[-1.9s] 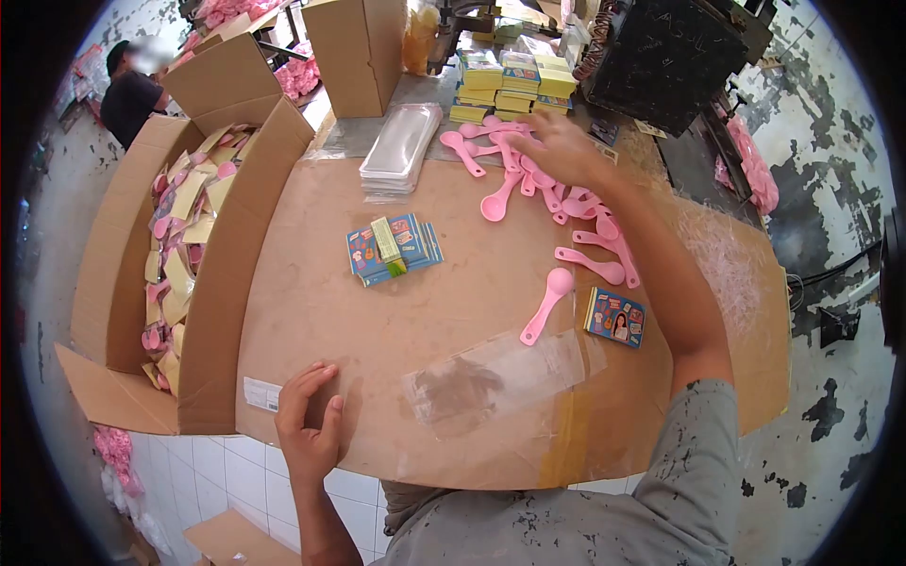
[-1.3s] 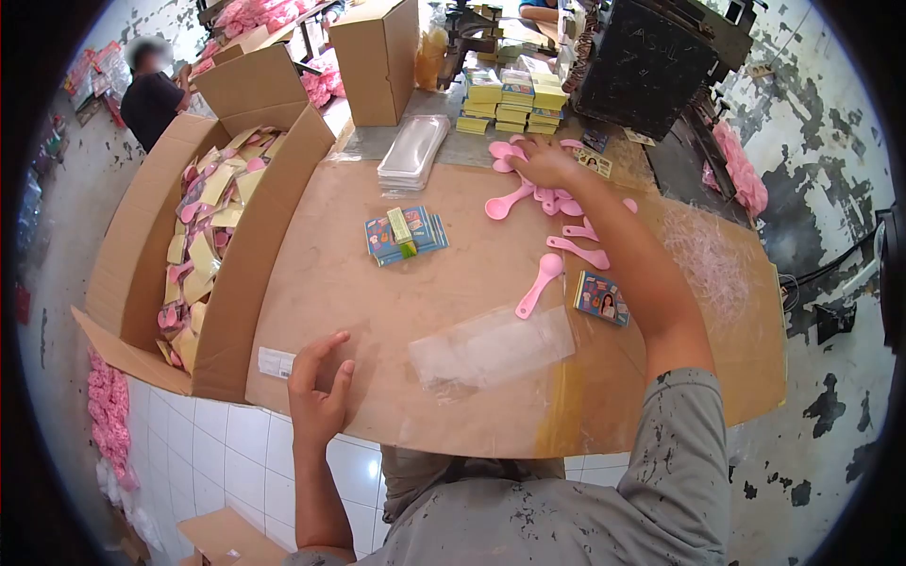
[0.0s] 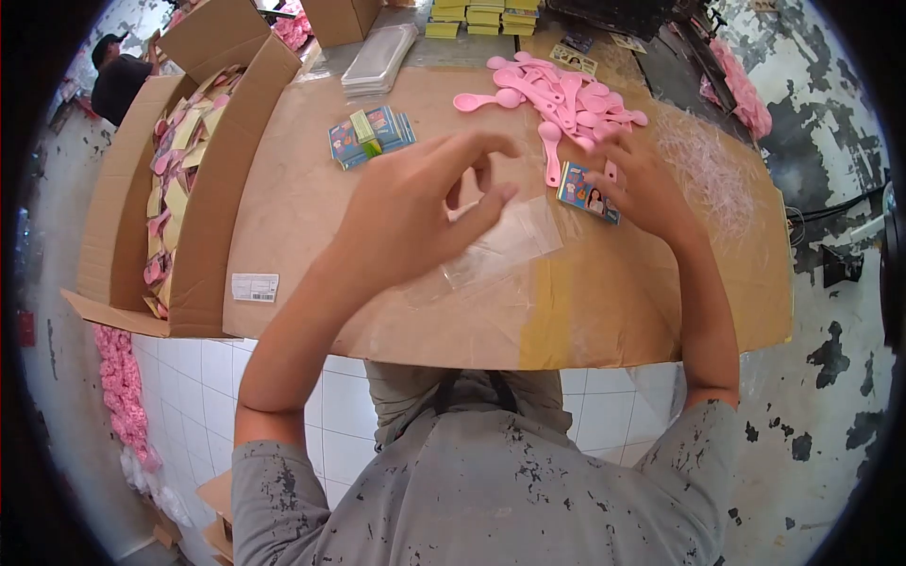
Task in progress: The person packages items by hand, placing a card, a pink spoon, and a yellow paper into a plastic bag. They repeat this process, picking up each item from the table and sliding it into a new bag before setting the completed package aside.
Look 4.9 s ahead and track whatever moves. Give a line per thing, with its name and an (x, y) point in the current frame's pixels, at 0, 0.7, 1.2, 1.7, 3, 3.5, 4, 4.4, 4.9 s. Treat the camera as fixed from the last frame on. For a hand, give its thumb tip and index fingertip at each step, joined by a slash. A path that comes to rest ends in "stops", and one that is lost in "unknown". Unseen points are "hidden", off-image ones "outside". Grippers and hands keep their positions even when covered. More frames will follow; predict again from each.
blue card with yellow back: (590, 191) (595, 187) (609, 162) (543, 176) (468, 216) (468, 219) (471, 236) (472, 243) (487, 262)
pink plastic spoon: (551, 150) (551, 150) (551, 150) (551, 150) (545, 145) (551, 159) (535, 188) (522, 194) (485, 255)
clear plastic bag: (507, 241) (475, 250) (481, 235) (473, 224) (469, 220) (466, 220) (470, 235) (473, 241) (491, 253)
left hand: (512, 203)/(502, 161) (426, 273)/(475, 250) (481, 211)/(481, 202) (481, 191)/(486, 157) (482, 194)/(485, 160) (483, 193)/(485, 162) (491, 216)/(502, 188) (491, 216)/(503, 191) (503, 235)/(526, 217)
right hand: (595, 177)/(595, 153) (605, 188)/(611, 166) (615, 173)/(621, 154) (552, 173)/(549, 143) (550, 176)/(554, 156) (595, 149)/(579, 155) (578, 155)/(568, 155) (561, 160)/(547, 135) (544, 198)/(513, 155)

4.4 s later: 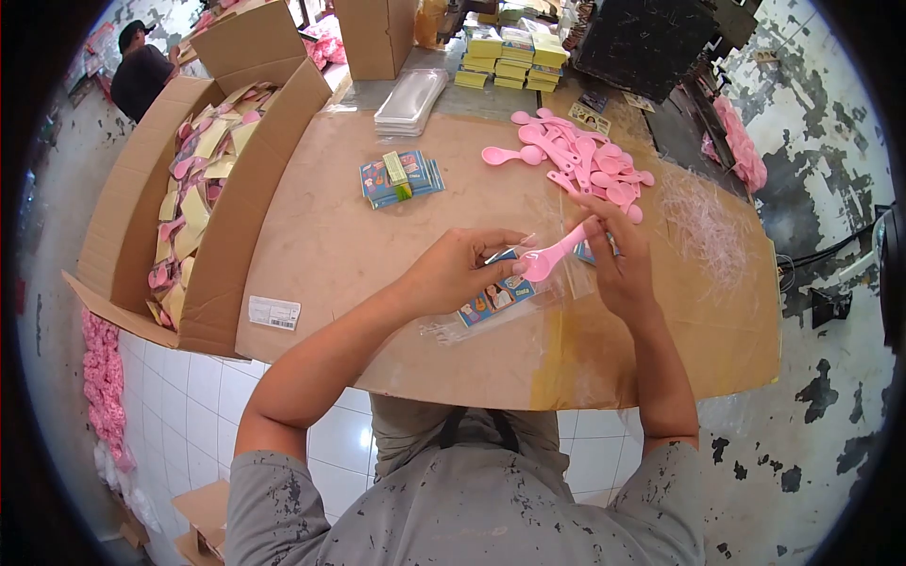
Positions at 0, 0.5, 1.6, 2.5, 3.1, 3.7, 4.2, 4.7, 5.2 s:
blue card with yellow back: (495, 291) (511, 313) (509, 316) (523, 291) (517, 289) (536, 276) (536, 272) (537, 275) (536, 247)
pink plastic spoon: (553, 253) (518, 307) hidden hidden (511, 253) (518, 286) (523, 310) (526, 313) (531, 289)
clear plastic bag: (498, 290) (518, 305) (511, 303) (523, 283) (518, 276) (536, 273) (536, 272) (537, 275) (536, 250)
left hand: (518, 269)/(529, 246) (535, 288)/(551, 272) (517, 272)/(523, 225) (524, 250)/(530, 223) (493, 211)/(505, 207) (519, 246)/(527, 222) (510, 240)/(522, 226) (514, 239)/(524, 232) (513, 227)/(517, 199)
right hand: (587, 224)/(576, 200) (576, 259)/(553, 220) (535, 242)/(535, 229) (687, 236)/(693, 203) (540, 267)/(537, 253) (563, 256)/(557, 238) (566, 245)/(559, 233) (565, 247)/(558, 234) (557, 259)/(549, 230)

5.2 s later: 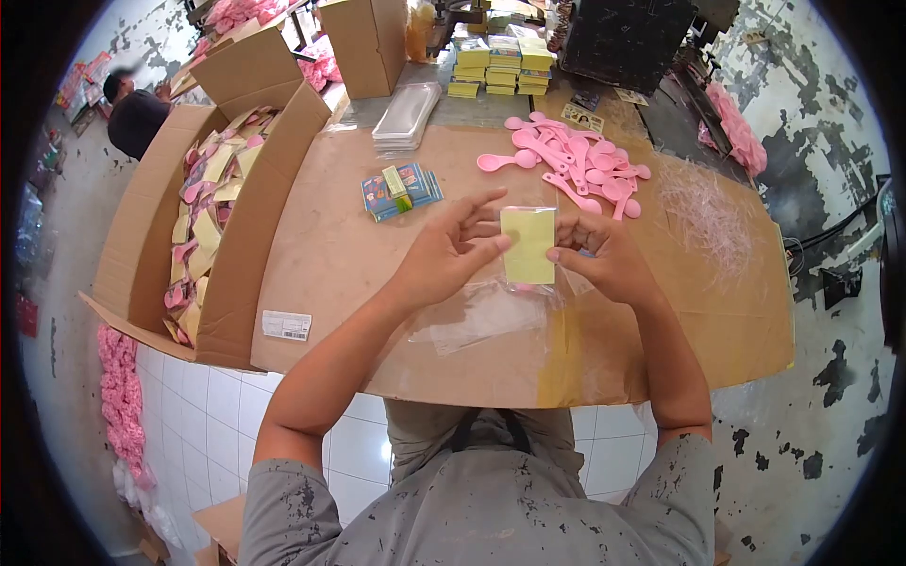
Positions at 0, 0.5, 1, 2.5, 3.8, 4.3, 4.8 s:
blue card with yellow back: (528, 246) (219, 129) hidden hidden hidden hidden hidden
clear plastic bag: (528, 249) (219, 129) hidden hidden hidden hidden hidden
blue card with yellow back: (593, 239) (593, 239) (603, 236) (568, 238) (553, 271) (546, 269) (522, 277)
clear plastic bag: (484, 318) (484, 318) (510, 290) (500, 279) (510, 273) (509, 286) (507, 292)
left hand: (505, 229)/(508, 202) (387, 148)/(389, 134) (509, 282)/(508, 258) (513, 256)/(514, 233) (516, 268)/(526, 230) (524, 286)/(533, 242) (523, 280)/(529, 238)
right hand: (552, 257)/(542, 229) (608, 235)/(605, 214) (618, 237)/(622, 222) (578, 248)/(576, 225) (571, 278)/(557, 272) (554, 266)/(547, 246) (545, 264)/(545, 244)

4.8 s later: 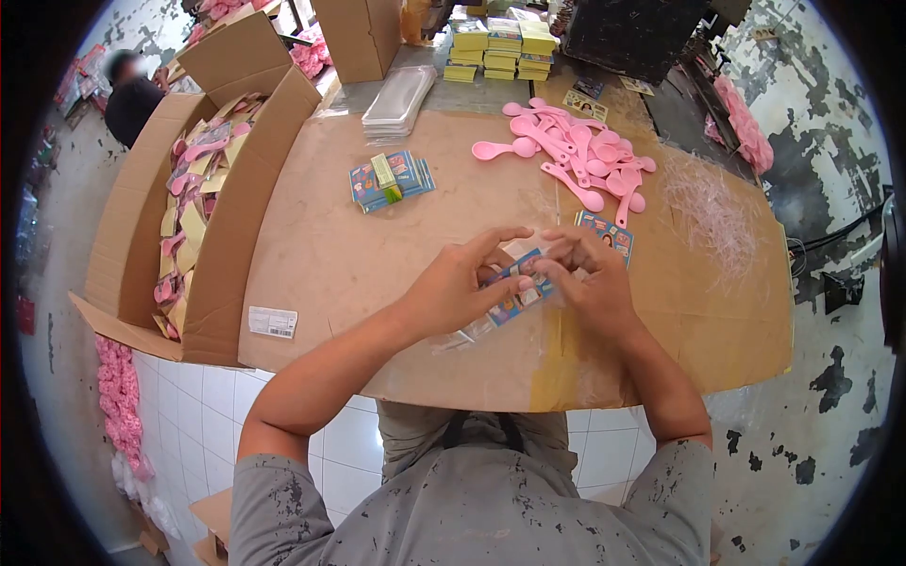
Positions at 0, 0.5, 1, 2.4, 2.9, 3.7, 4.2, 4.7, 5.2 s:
blue card with yellow back: (515, 289) (498, 290) (494, 279) (492, 306) (521, 265) (500, 317) (506, 300) (518, 286) (526, 284)
pink plastic spoon: (575, 188) (575, 188) (553, 169) (481, 308) (522, 240) (493, 306) (480, 335) (503, 321) (521, 328)
clear plastic bag: (498, 300) (494, 293) (488, 287) (493, 296) (514, 270) (503, 307) (508, 294) (520, 280) (526, 283)
left hand: (518, 280)/(526, 235) (513, 266)/(524, 231) (511, 254)/(517, 225) (512, 254)/(529, 242) (511, 282)/(526, 225) (505, 283)/(518, 223) (506, 258)/(519, 222) (507, 245)/(518, 237) (510, 254)/(524, 236)
right hand: (542, 263)/(543, 241) (590, 207)/(587, 196) (561, 179)/(556, 159) (552, 234)/(540, 205) (562, 233)/(560, 216) (531, 230)/(530, 211) (737, 220)/(732, 208) (600, 258)/(596, 228) (561, 251)/(553, 243)

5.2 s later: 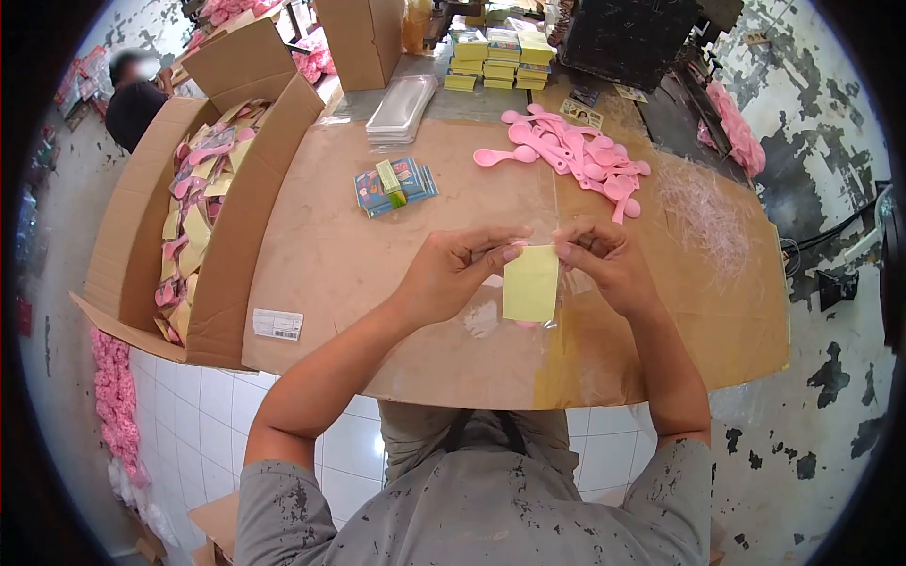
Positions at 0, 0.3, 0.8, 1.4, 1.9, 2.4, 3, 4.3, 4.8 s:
blue card with yellow back: (529, 283) (535, 287) (531, 289) (526, 277) (411, 127) hidden hidden hidden hidden
pink plastic spoon: (527, 323) (530, 325) (529, 330) (528, 319) (456, 159) hidden hidden hidden hidden
clear plastic bag: (529, 282) (535, 287) (531, 290) (526, 278) (414, 132) hidden hidden hidden hidden
blue card with yellow back: (587, 242) (587, 242) (587, 242) (587, 242) (587, 242) (604, 245) (572, 260) (523, 288) (513, 286)
clear plastic bag: hidden hidden hidden (487, 313) (487, 313) (515, 284) (486, 279) (506, 302) (504, 292)
left hand: (513, 254)/(526, 237) (508, 262)/(525, 250) (516, 260)/(528, 246) (506, 245)/(525, 228) (399, 156)/(405, 138) (504, 269)/(499, 246) (491, 243)/(505, 234) (525, 276)/(527, 265) (525, 269)/(526, 261)
right hand: (562, 251)/(554, 244) (570, 255)/(557, 250) (561, 257)/(554, 250) (553, 279)/(547, 248) (600, 234)/(594, 210) (611, 246)/(612, 220) (574, 256)/(571, 233) (560, 265)/(555, 260) (632, 212)/(641, 198)

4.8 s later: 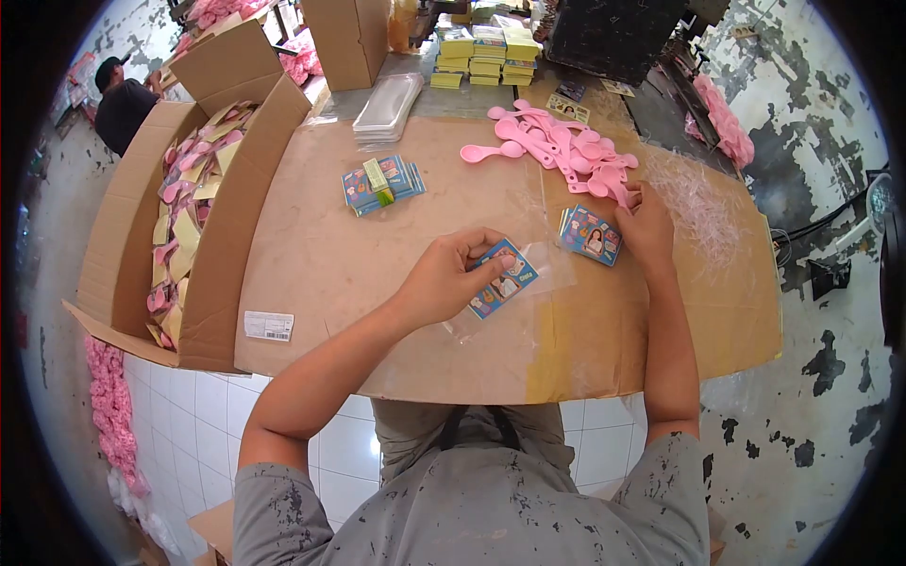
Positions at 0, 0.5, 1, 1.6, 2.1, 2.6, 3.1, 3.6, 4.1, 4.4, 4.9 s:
blue card with yellow back: (500, 277) (484, 272) (480, 335) (464, 307) (445, 340) (451, 323) (485, 338) (474, 335) (499, 295) (523, 297) (519, 280)
pink plastic spoon: (616, 188) (566, 218) (495, 313) (533, 278) (519, 288) (516, 282) (527, 294) (522, 296) (518, 254) (527, 253) (525, 244)
clear plastic bag: (493, 286) (488, 277) (497, 315) (506, 281) (485, 311) (497, 288) (504, 311) (494, 317) (504, 283) (517, 285) (516, 278)
left hand: (513, 262)/(514, 254) (508, 253)/(511, 236) (522, 285)/(539, 273) (518, 301)/(537, 252) (513, 281)/(516, 227) (508, 281)/(522, 231) (516, 284)/(531, 239) (513, 290)/(533, 240) (504, 248)/(511, 240) (509, 249)/(518, 243) (503, 246)/(508, 236)
right hand: (619, 205)/(629, 191) (596, 233)/(577, 213) (570, 269)/(516, 211) (556, 247)/(551, 231) (531, 234)/(528, 217) (571, 221)/(572, 205) (583, 252)/(591, 236) (579, 220)/(585, 209) (735, 226)/(743, 207) (577, 253)/(570, 222) (542, 243)/(534, 236)

